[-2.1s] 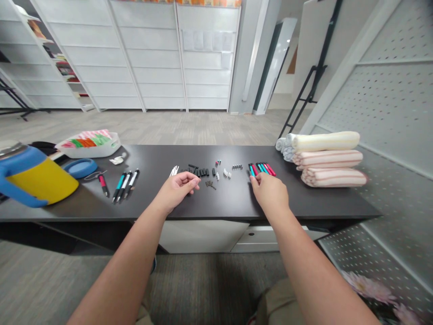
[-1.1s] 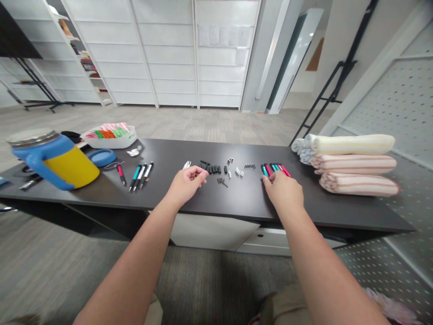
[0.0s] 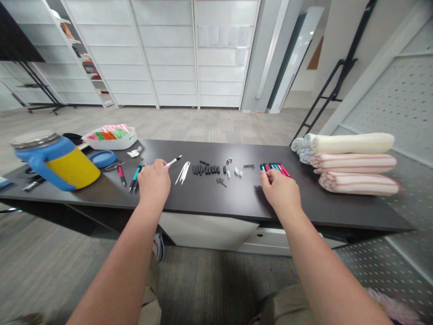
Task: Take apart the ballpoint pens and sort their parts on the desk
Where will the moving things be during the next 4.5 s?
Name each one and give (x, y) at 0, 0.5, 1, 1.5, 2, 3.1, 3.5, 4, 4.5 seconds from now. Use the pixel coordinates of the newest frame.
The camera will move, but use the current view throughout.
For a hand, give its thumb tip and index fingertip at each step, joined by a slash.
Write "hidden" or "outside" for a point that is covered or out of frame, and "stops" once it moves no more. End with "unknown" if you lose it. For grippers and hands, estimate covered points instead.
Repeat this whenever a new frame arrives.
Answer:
white ballpoint pen with black grip: (170, 163) (226, 191) (223, 187) (223, 187) (220, 187) stops
left hand: (167, 168)/(164, 166) (226, 195)/(224, 193) (221, 191)/(218, 189) (222, 191)/(219, 190) (222, 191)/(217, 186) (220, 189)/(215, 190) stops
right hand: (262, 174)/(265, 179) (232, 187)/(240, 201) (234, 182)/(246, 196) (237, 180)/(243, 194) (235, 183)/(238, 192) (233, 185)/(232, 186) stops

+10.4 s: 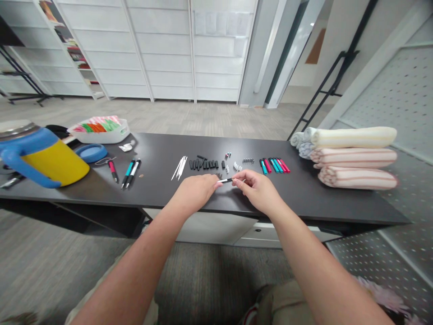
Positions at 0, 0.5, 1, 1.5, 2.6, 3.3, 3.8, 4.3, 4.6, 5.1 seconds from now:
white ballpoint pen with black grip: (221, 181) (219, 181) (216, 180) (214, 179) (212, 180) (213, 180) (212, 180) (219, 183) (222, 182) (227, 180)
right hand: (233, 181)/(231, 180) (234, 181)/(232, 179) (235, 178)/(235, 179) (236, 184)/(235, 185) (241, 176)/(238, 177) (238, 153)/(232, 146) (238, 149)/(235, 145) (227, 177)/(227, 182) (232, 177)/(235, 187) (243, 171)/(244, 181)

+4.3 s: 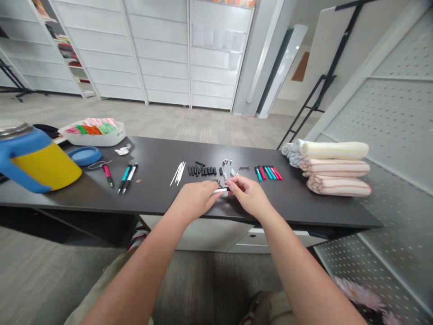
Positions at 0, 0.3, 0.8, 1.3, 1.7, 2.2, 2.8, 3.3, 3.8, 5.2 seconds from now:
white ballpoint pen with black grip: (219, 190) (222, 190) (227, 188) (225, 179) (217, 176) (224, 181) (227, 186) (226, 186) (224, 188) (222, 188)
left hand: (220, 195)/(214, 193) (221, 194)/(217, 190) (218, 191)/(216, 187) (212, 177)/(210, 176) (214, 172)/(219, 173) (222, 184)/(222, 180) (226, 191)/(221, 188) (226, 190)/(221, 188) (222, 191)/(218, 190) (223, 190)/(218, 189)
right hand: (228, 185)/(226, 190) (233, 185)/(234, 195) (243, 179)/(243, 189) (242, 179)/(241, 187) (230, 187)/(230, 192) (243, 179)/(239, 198) (236, 183)/(237, 198) (235, 184)/(233, 196) (232, 189)/(228, 190) (251, 188)/(250, 189)

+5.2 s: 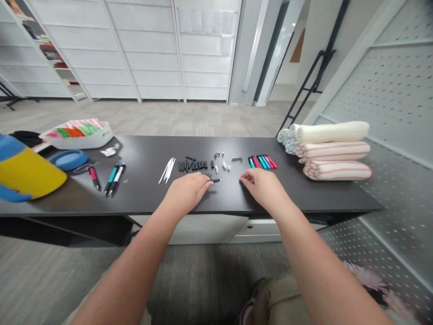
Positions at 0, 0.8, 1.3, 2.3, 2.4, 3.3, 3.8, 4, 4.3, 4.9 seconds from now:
right hand: (243, 179)/(242, 181) (234, 185)/(235, 175) (231, 175)/(235, 166) (235, 171)/(237, 164) (235, 171)/(237, 165) (236, 170)/(237, 164) (224, 179)/(220, 180) (221, 182)/(220, 188) stops

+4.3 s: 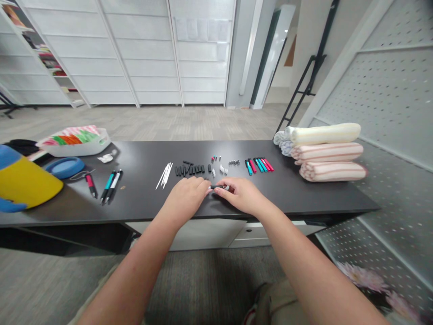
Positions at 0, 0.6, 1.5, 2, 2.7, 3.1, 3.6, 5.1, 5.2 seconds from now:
white ballpoint pen with black grip: (210, 188) (214, 190) (210, 187) (202, 183) (175, 187) (183, 188) (184, 189) (202, 195) (202, 195)
left hand: (210, 192)/(207, 190) (213, 193)/(207, 194) (215, 189)/(197, 195) (209, 182)/(197, 194) (181, 185)/(180, 191) (184, 189)/(184, 192) (184, 191)/(185, 192) (204, 199)/(197, 200) (204, 199)/(198, 200)
right hand: (216, 190)/(216, 192) (217, 189)/(215, 195) (220, 186)/(215, 186) (227, 175)/(225, 172) (214, 171)/(212, 168) (208, 169)/(208, 165) (204, 171)/(204, 174) (208, 195)/(208, 192) (209, 193)/(210, 199)

